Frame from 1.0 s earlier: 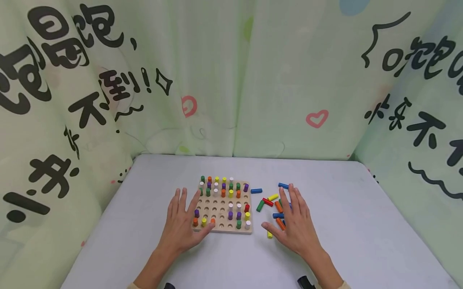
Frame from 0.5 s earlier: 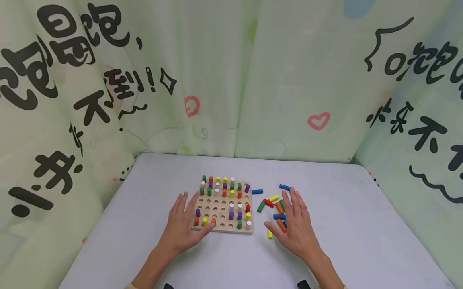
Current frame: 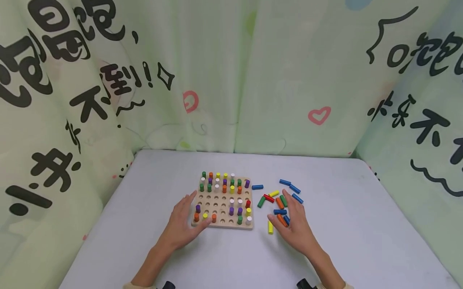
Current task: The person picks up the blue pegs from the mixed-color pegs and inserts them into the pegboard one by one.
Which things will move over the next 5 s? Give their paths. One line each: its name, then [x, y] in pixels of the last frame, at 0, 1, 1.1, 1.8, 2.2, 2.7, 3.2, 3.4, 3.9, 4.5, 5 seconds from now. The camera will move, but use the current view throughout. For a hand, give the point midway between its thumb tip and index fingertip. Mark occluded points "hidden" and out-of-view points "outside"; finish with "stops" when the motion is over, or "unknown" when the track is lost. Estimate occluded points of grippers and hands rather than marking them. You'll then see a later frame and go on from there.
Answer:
blue peg: [280, 211] [280, 211] [280, 211] [280, 211] [279, 211] [280, 212] [280, 212] [280, 212] [278, 208] [272, 205] [263, 201]
right hand: [280, 202] [289, 207] [289, 208] [288, 210] [287, 209] [286, 212] [286, 212] [286, 212] [285, 209] [278, 205] [270, 202]

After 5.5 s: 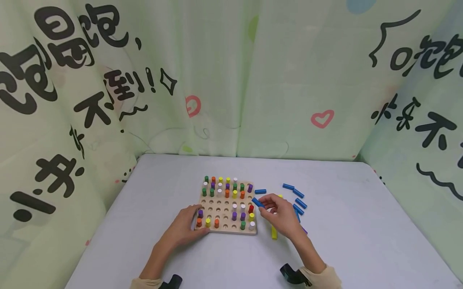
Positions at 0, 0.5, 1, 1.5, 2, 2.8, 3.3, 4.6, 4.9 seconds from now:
blue peg: [258, 202] [248, 202] [241, 202] [231, 203] [224, 202] [214, 201] [211, 200] [206, 199] [205, 199]
right hand: [265, 204] [256, 204] [248, 203] [239, 204] [233, 203] [223, 200] [220, 201] [213, 197] [211, 195]

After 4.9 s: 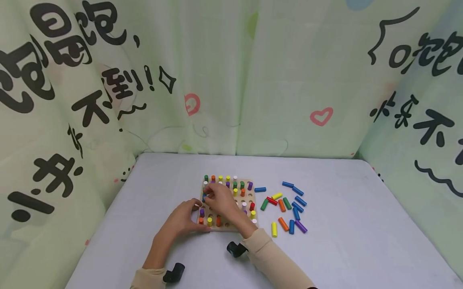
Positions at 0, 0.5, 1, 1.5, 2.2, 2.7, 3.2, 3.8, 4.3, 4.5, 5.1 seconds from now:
right hand: [211, 194] [214, 196] [219, 199] [225, 207] [242, 220] [260, 227] [280, 229] [294, 224] [299, 223] [297, 224] [294, 226]

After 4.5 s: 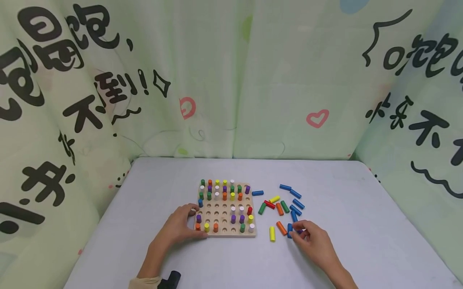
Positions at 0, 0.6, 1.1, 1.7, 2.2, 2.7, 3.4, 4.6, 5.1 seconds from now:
blue peg: [290, 230] [290, 229] [289, 229] [285, 226] [275, 215] [263, 208] [247, 202] [228, 201] [223, 202]
right hand: [295, 228] [292, 229] [295, 230] [292, 227] [281, 217] [271, 210] [256, 204] [236, 202] [232, 204]

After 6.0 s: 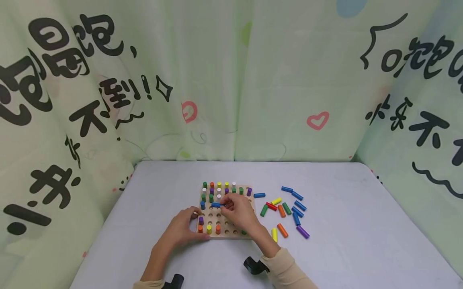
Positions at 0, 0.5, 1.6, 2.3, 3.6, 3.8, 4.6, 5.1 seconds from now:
right hand: [227, 204] [224, 203] [218, 202] [224, 201] [253, 187] [258, 186] [266, 190] [267, 192]

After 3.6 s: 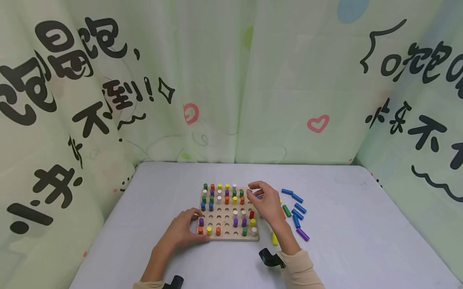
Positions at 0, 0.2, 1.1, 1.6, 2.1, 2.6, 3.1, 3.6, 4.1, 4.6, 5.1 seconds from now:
blue peg: [260, 197] [260, 197] [260, 197] [260, 197] [260, 197] [260, 199] [260, 198] [260, 196] [259, 193] [255, 192] [247, 195]
right hand: [254, 188] [258, 187] [266, 192] [267, 194] [265, 194] [264, 197] [264, 196] [265, 194] [265, 192] [261, 191] [252, 195]

